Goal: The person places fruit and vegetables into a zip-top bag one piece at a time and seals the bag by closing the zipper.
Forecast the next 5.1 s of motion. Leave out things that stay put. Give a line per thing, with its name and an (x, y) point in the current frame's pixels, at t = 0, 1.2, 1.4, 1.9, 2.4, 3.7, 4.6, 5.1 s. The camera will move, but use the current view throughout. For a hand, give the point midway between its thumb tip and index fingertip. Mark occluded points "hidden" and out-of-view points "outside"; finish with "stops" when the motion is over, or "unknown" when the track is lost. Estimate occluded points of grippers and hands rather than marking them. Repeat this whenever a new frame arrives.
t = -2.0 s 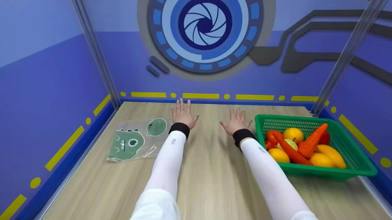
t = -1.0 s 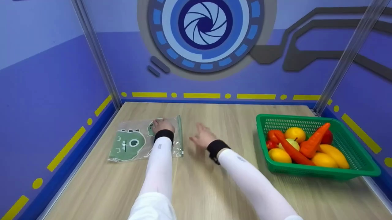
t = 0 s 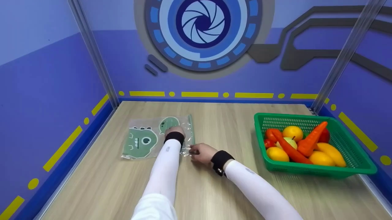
clear zip-top bag with green dinosaur print: (158, 137) (179, 143) (179, 143) (179, 143) (178, 142) (176, 143) stops
green plastic basket: (311, 145) (311, 145) (311, 145) (311, 145) (311, 145) (311, 145) (311, 145) (300, 142)
left hand: (183, 136) (212, 142) (214, 143) (215, 148) (212, 140) (198, 127) stops
right hand: (193, 157) (215, 161) (216, 161) (215, 161) (219, 145) (223, 140) (262, 151) (255, 150)

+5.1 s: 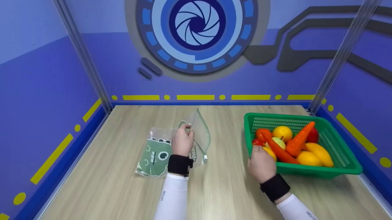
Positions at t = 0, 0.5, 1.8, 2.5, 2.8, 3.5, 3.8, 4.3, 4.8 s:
green plastic basket: (299, 145) (267, 139) (244, 141) stops
long red chili pepper: (279, 151) (279, 151) (279, 151) (279, 151) (279, 151) (224, 145) (227, 139) (228, 117) (205, 129)
right hand: (254, 155) (224, 152) (207, 148) (235, 124) (227, 135) (223, 143) (226, 131) (231, 114) (209, 126)

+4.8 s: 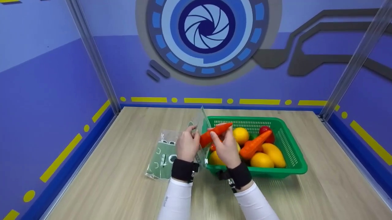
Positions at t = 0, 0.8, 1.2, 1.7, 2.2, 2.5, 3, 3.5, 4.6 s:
long red chili pepper: (212, 134) (200, 141) (198, 146) (195, 154) stops
orange carrot: (256, 144) (256, 144) (256, 144) (256, 144) (256, 144) (256, 144) (256, 144) (250, 147) (237, 144)
right hand: (216, 131) (203, 142) (204, 145) (201, 146) (208, 140) (220, 131) (246, 123) (262, 130) (238, 139)

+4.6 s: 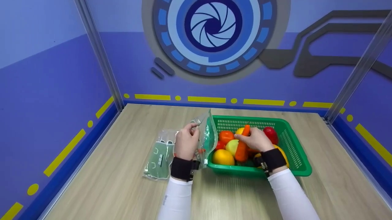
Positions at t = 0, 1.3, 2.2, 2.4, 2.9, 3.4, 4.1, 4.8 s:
orange carrot: (243, 144) (229, 129) (204, 141) (201, 144) (173, 147) stops
right hand: (242, 139) (231, 124) (208, 140) (206, 142) (205, 146) (206, 140) (239, 126) (229, 128)

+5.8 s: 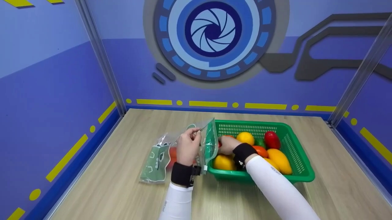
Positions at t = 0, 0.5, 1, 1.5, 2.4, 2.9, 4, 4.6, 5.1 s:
small red-yellow mango: (221, 145) (222, 136) (237, 123) (222, 129) (189, 145) (172, 154) stops
right hand: (217, 152) (221, 138) (237, 120) (225, 127) (199, 147) (197, 147) (214, 135) (231, 128) (221, 138)

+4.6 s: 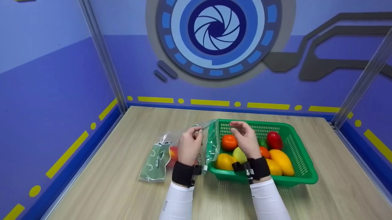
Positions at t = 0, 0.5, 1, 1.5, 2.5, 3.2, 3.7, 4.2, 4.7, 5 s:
round yellow orange: (225, 163) (225, 163) (225, 163) (224, 161) (228, 142) (233, 131) (233, 129) (214, 139) (175, 156) (175, 156)
right hand: (234, 127) (223, 138) (215, 159) (222, 165) (224, 140) (234, 126) (235, 123) (217, 132) (208, 139) (207, 141)

